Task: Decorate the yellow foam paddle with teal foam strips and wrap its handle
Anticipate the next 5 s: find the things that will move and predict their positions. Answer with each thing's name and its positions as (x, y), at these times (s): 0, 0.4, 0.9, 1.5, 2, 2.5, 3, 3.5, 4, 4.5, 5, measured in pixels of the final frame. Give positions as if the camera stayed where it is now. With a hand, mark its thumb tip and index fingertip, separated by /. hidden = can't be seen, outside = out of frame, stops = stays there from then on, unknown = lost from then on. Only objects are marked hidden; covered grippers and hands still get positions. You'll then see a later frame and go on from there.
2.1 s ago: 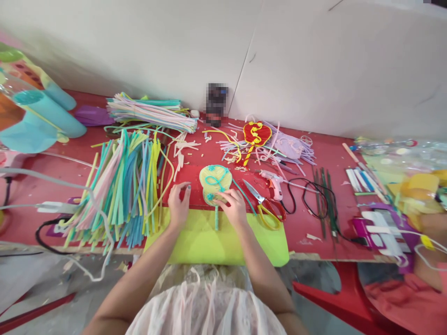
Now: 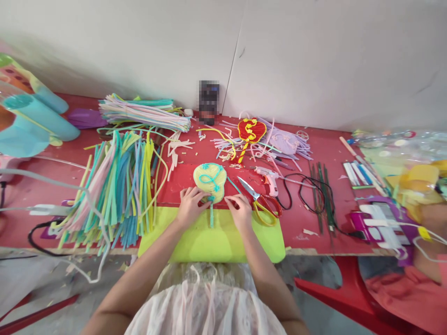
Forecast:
pink hot glue gun: (270, 178) (270, 178) (270, 178) (270, 178) (275, 177) (270, 183) (264, 190) (248, 193) (241, 192) (236, 190) (238, 189)
left hand: (210, 201)/(211, 196) (203, 196)/(204, 193) (180, 185)/(184, 186) (183, 185)/(187, 186) (184, 186)/(188, 187) (209, 203)/(209, 196) (201, 198)/(202, 191) (203, 198)/(203, 193) (203, 199)/(202, 192) (201, 200)/(204, 193) (203, 199)/(205, 193)
right hand: (228, 200)/(226, 198) (233, 198)/(229, 195) (236, 191)/(235, 179) (280, 196)/(280, 195) (278, 181)/(279, 183) unknown

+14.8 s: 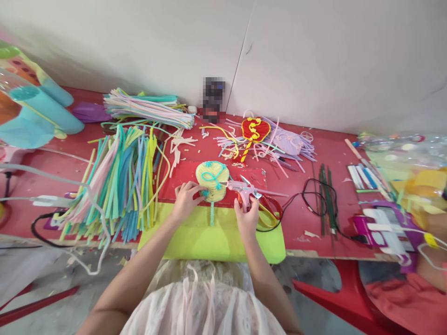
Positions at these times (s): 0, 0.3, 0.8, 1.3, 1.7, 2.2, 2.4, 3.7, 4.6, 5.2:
pink hot glue gun: (243, 190) (243, 190) (249, 191) (255, 192) (259, 192) (269, 197) (267, 197) (256, 195) stops
left hand: (205, 196)/(207, 189) (207, 195)/(206, 189) (206, 197)/(202, 187) (207, 198)/(203, 190) (202, 194)/(200, 188) (184, 187)/(188, 185) (182, 187)/(187, 186) (196, 193)/(198, 189) (205, 200)/(205, 194) (205, 201)/(206, 194)
right hand: (237, 202)/(247, 198) (237, 201)/(247, 198) (241, 201)/(251, 199) (244, 201)/(258, 200) (249, 201)/(262, 201) (258, 204)/(270, 205) (257, 205)/(269, 205) (247, 205)/(258, 202) stops

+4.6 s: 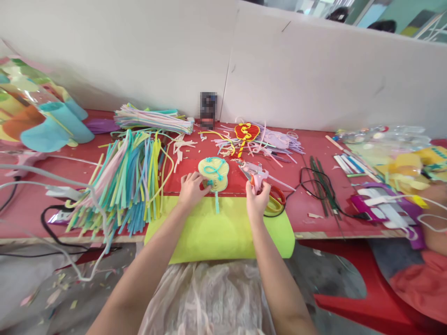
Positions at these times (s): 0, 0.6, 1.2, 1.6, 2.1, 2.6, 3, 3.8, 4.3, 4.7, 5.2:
pink hot glue gun: (256, 173) (256, 173) (271, 175) (266, 174) (257, 174) (249, 172) (249, 172) (243, 176) stops
left hand: (209, 186)/(209, 181) (209, 187)/(209, 181) (180, 175)/(184, 168) (180, 179)/(186, 170) (184, 179)/(192, 173) (207, 183)/(207, 176) (209, 187)/(208, 177) (199, 181)/(200, 176) (210, 181)/(211, 173) stops
right hand: (249, 182)/(259, 181) (249, 182)/(257, 182) (261, 182)/(270, 183) (255, 182)/(267, 182) (247, 185)/(260, 181) (244, 182)/(255, 176) (244, 182)/(255, 176) (241, 186)/(249, 179) stops

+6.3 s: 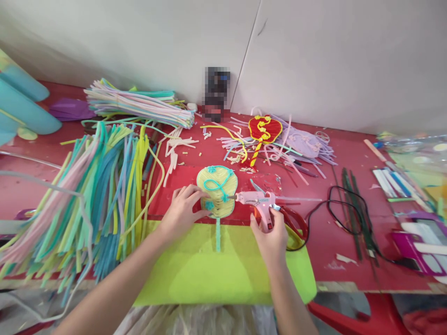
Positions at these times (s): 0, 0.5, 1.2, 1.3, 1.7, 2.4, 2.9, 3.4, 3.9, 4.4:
pink hot glue gun: (260, 201) (266, 200) (264, 201) (263, 201) (263, 200) (262, 201) (257, 204) (251, 206) (253, 205) (255, 205)
left hand: (208, 208)/(208, 197) (206, 204)/(202, 198) (208, 210)/(211, 198) (209, 210)/(210, 198) (206, 210)/(211, 201) (207, 211)/(212, 201) (206, 209)/(208, 199) (199, 202)/(205, 198) (202, 207)/(214, 205) (206, 210)/(210, 203)

